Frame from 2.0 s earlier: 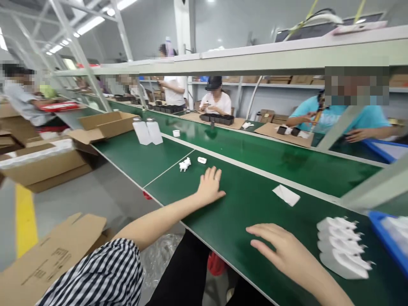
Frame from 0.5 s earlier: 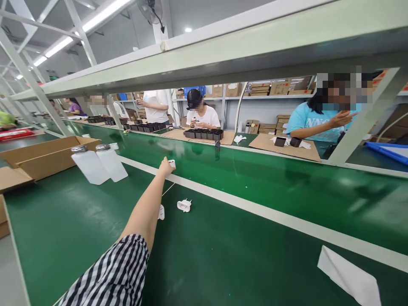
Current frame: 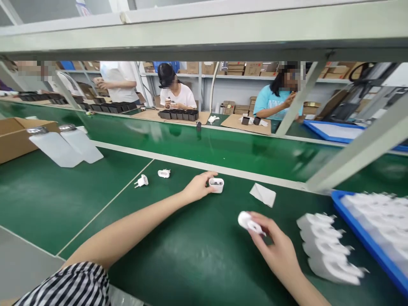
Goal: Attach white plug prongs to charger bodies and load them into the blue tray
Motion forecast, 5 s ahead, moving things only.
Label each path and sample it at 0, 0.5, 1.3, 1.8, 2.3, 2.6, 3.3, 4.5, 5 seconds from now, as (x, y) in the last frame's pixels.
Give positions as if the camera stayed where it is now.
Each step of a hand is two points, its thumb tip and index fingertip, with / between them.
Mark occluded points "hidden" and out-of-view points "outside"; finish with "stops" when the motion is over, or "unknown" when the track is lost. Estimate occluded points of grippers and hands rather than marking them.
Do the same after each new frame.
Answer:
white charger body: (216, 185) (240, 237) (245, 232) (249, 242) (271, 276) hidden outside hidden hidden
white plug prong cap: (251, 224) (237, 218) (230, 213) (230, 220) (241, 237) outside (355, 290) hidden hidden
left hand: (214, 188)/(217, 174) (236, 227)/(236, 208) (226, 217)/(217, 217) (225, 225)/(213, 225) (243, 248)/(232, 249) outside outside/(290, 214) unknown
right hand: (252, 228)/(249, 221) (244, 220)/(237, 215) (241, 221)/(242, 224) (242, 235)/(249, 235) (251, 259)/(253, 250) outside outside/(349, 288) unknown

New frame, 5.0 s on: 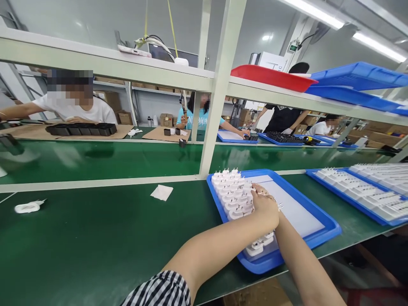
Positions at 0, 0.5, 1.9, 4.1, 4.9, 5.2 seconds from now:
white charger body: hidden (32, 175) (32, 175) (87, 217) (90, 241) (91, 242)
white plug prong cap: (29, 207) (29, 207) (29, 207) (29, 207) (93, 204) (105, 229)

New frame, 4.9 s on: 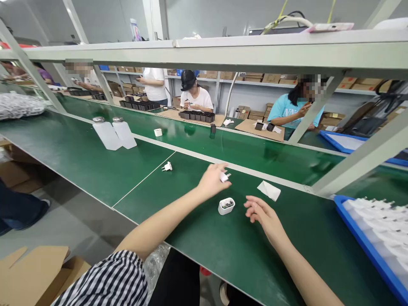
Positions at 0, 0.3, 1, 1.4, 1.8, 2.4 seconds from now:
white charger body: (226, 206) (226, 206) (226, 208) (227, 208) (226, 208) (293, 219)
white plug prong cap: (224, 177) (244, 204) (228, 201) (229, 200) (231, 202) (298, 211)
left hand: (227, 183)/(227, 168) (241, 220)/(243, 193) (225, 207)/(227, 200) (224, 210)/(222, 204) (224, 213)/(226, 209) (184, 166)/(181, 165)
right hand: (250, 200)/(244, 197) (242, 202)/(242, 201) (231, 202)/(226, 200) (233, 207)/(229, 204) (234, 209)/(231, 207) (294, 205)/(294, 200)

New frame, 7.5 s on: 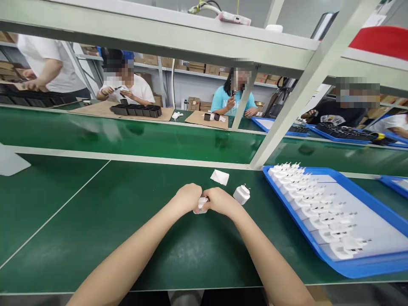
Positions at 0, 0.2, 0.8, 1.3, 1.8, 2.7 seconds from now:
white charger body: (201, 207) (200, 207) (200, 206) (199, 207) (200, 207) (213, 216)
white plug prong cap: (203, 201) (201, 200) (201, 193) (199, 195) (199, 194) (221, 212)
left hand: (194, 210)/(196, 207) (198, 210)/(194, 211) (197, 204)/(199, 204) (196, 205)/(198, 200) (196, 208)/(197, 199) (215, 223)/(217, 195)
right hand: (203, 209)/(202, 205) (203, 207)/(204, 205) (202, 207)/(197, 197) (198, 219)/(202, 202) (198, 212)/(204, 202) (211, 226)/(213, 211)

